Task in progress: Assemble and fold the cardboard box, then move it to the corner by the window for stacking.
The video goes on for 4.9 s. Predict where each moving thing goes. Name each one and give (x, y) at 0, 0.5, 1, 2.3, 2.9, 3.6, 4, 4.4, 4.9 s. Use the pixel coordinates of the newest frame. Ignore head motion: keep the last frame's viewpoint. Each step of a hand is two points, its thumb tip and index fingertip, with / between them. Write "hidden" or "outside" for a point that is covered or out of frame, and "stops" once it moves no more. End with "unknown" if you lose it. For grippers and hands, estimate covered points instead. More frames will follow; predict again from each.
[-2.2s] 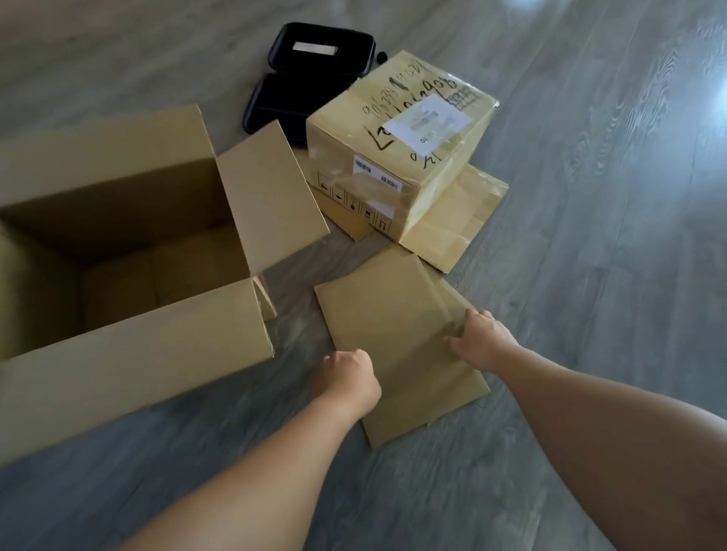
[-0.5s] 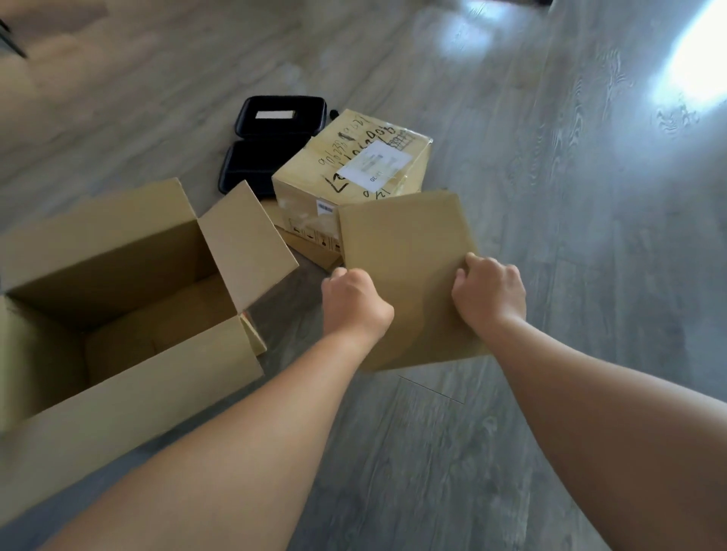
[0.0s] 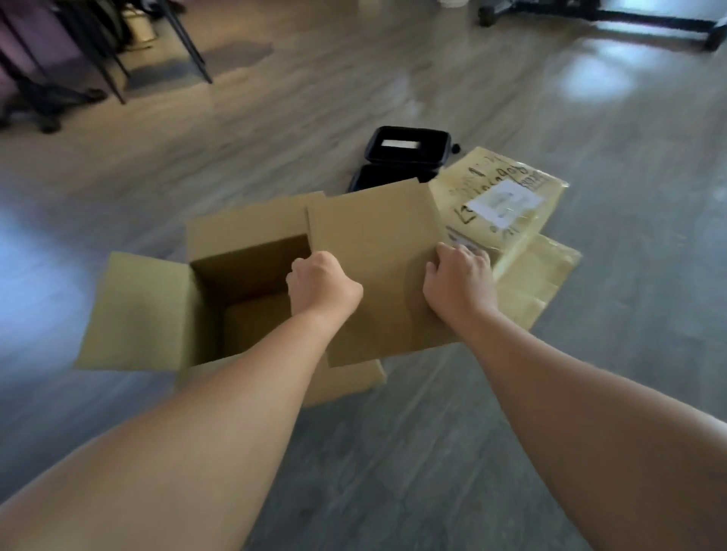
flat brown cardboard sheets: (384, 273) (263, 319) (267, 313) (247, 299) (254, 316) (254, 316) (254, 316) hidden hidden
plain brown cardboard box with red-bordered mark: (244, 307) (244, 307) (244, 307) (244, 307) (244, 307) (259, 303) (258, 307) (270, 309) (266, 306)
left hand: (332, 291)/(327, 288) (263, 343)/(252, 342) (229, 298)/(216, 297) (204, 340)/(202, 347) (179, 319)/(163, 321) (161, 305)/(136, 298) (212, 297)/(215, 323) (182, 346)/(202, 338) (160, 364)/(185, 346)
right hand: (427, 261)/(430, 265) (306, 295)/(307, 291) (318, 298)/(341, 288) (306, 295)/(325, 292) (349, 301)/(357, 301) (345, 266)/(367, 246) (302, 299)/(316, 303) (369, 309)/(340, 296) (359, 324)/(341, 306)

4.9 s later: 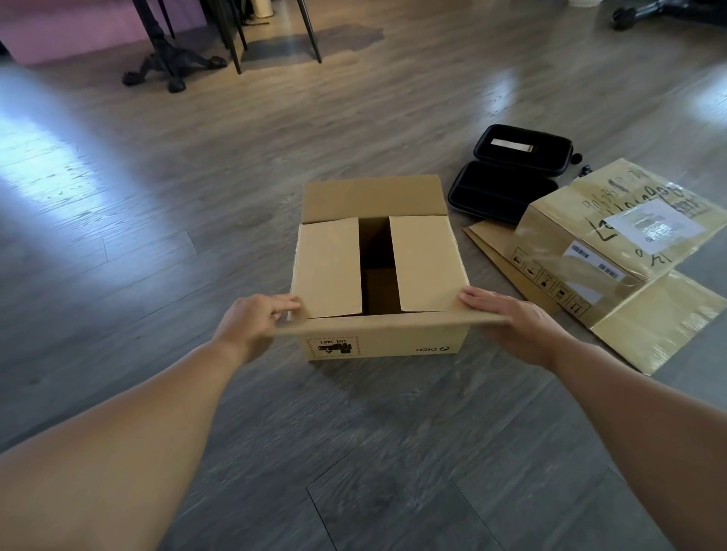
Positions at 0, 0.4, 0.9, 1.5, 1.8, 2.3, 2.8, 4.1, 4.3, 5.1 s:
plain brown cardboard box with red-bordered mark: (381, 286) (378, 285) (389, 295) (411, 313) (440, 324) (444, 325) (441, 337) (271, 128) hidden hidden
left hand: (272, 321)/(295, 309) (285, 310)/(298, 305) (318, 289)/(307, 272) (338, 306)/(329, 283) (361, 307)/(348, 279) (363, 305)/(354, 287) (362, 305)/(348, 259) (169, 195)/(180, 176) outside unknown
right hand: (475, 326)/(457, 303) (461, 289)/(471, 278) (476, 314)/(484, 329) (479, 291)/(486, 292) (499, 289)/(517, 281) (508, 292)/(528, 269) (510, 326)/(515, 291) (386, 174)/(402, 166) outside unknown

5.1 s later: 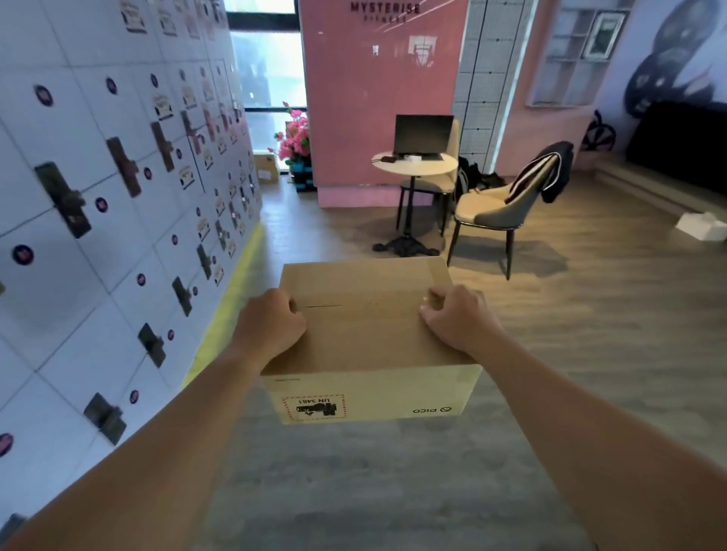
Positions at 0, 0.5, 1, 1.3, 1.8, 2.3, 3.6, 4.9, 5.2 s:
plain brown cardboard box with red-bordered mark: (367, 339) (324, 211) (283, 170) (278, 148) (282, 130) (274, 119) (273, 104) (256, 110) (258, 120)
left hand: (291, 310)/(291, 316) (271, 203)/(271, 211) (247, 167)/(248, 173) (250, 149)/(249, 153) (258, 130)/(259, 133) (257, 122)/(258, 124) (261, 106)/(260, 108) (246, 114)/(246, 114) (248, 123)/(248, 124)
right hand: (419, 301)/(427, 296) (358, 199)/(363, 195) (309, 165)/(314, 162) (304, 149)/(309, 149) (299, 131)/(303, 133) (290, 122)/(294, 123) (282, 105)/(285, 106) (267, 114)/(268, 114) (268, 124)/(269, 125)

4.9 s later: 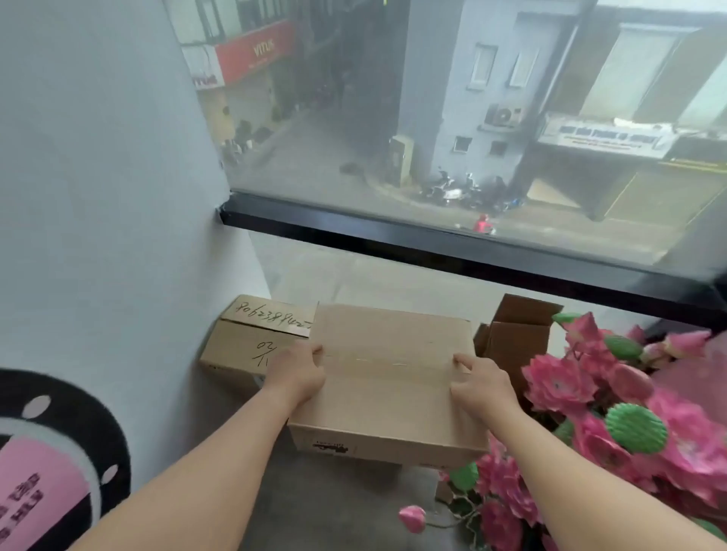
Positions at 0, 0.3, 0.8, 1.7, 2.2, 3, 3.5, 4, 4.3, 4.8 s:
plain brown cardboard box with red-bordered mark: (390, 382) (387, 350) (378, 352) (377, 340) hidden hidden hidden hidden hidden hidden
left hand: (320, 363)/(322, 343) (331, 346)/(332, 330) (332, 350)/(333, 342) (427, 296)/(412, 303) (709, 474)/(638, 459) unknown
right hand: (458, 387)/(454, 355) (432, 368)/(435, 347) (411, 371)/(418, 355) (469, 330)/(488, 330) outside unknown

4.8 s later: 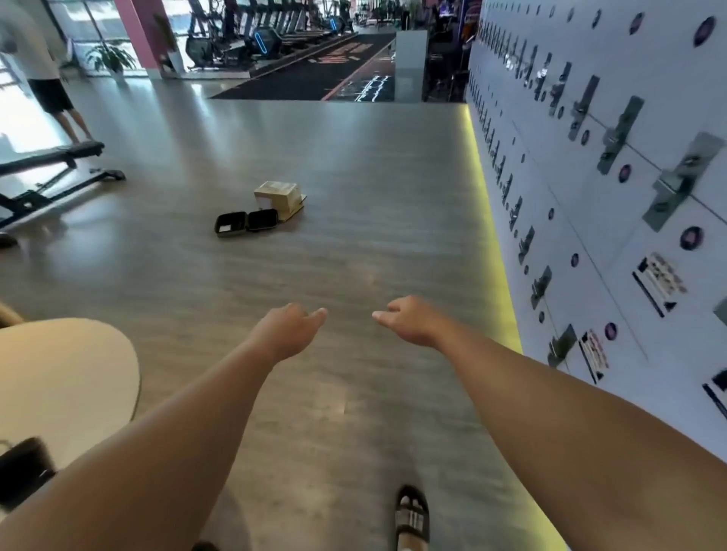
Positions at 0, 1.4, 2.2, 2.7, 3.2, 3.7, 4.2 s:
left hand: (324, 309)/(305, 339) (333, 120)/(327, 133) (307, 101)/(306, 110) (291, 99)/(291, 107) (269, 112)/(271, 120) (268, 145)/(273, 148) (283, 187)/(284, 194)
right hand: (371, 316)/(388, 314) (355, 124)/(361, 131) (325, 98)/(329, 104) (302, 96)/(303, 102) (276, 108)/(275, 114) (268, 142)/(265, 148) (270, 178)/(265, 181)

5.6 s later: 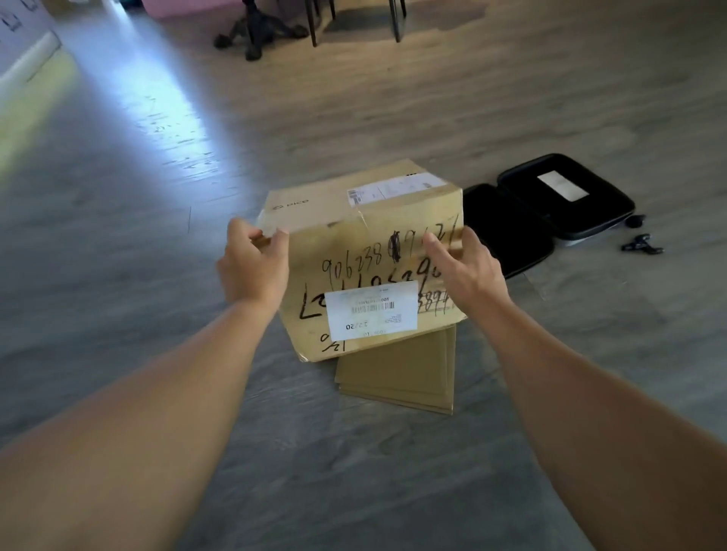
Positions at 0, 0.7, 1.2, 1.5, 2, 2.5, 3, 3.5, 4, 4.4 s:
cardboard box with handwriting and white shipping labels: (366, 261) (346, 214) (351, 272) (357, 278) (358, 288) (355, 284) (355, 271) (355, 272) (268, 283) (203, 286)
left hand: (279, 228)/(261, 237) (276, 285)/(257, 260) (246, 297)/(257, 308) (263, 305)/(279, 305) (297, 336)/(277, 307) (312, 332)/(345, 305) (280, 313)/(274, 311) (294, 314)/(295, 306) (234, 327)/(230, 329) (196, 336)/(195, 311)
right hand: (427, 234)/(444, 246) (420, 271)/(425, 273) (453, 305)/(440, 313) (465, 305)/(455, 315) (445, 309)/(447, 275) (389, 324)/(366, 305) (459, 283)/(457, 229) (427, 301)/(429, 290) (321, 317)/(332, 289) (263, 318)/(278, 275)

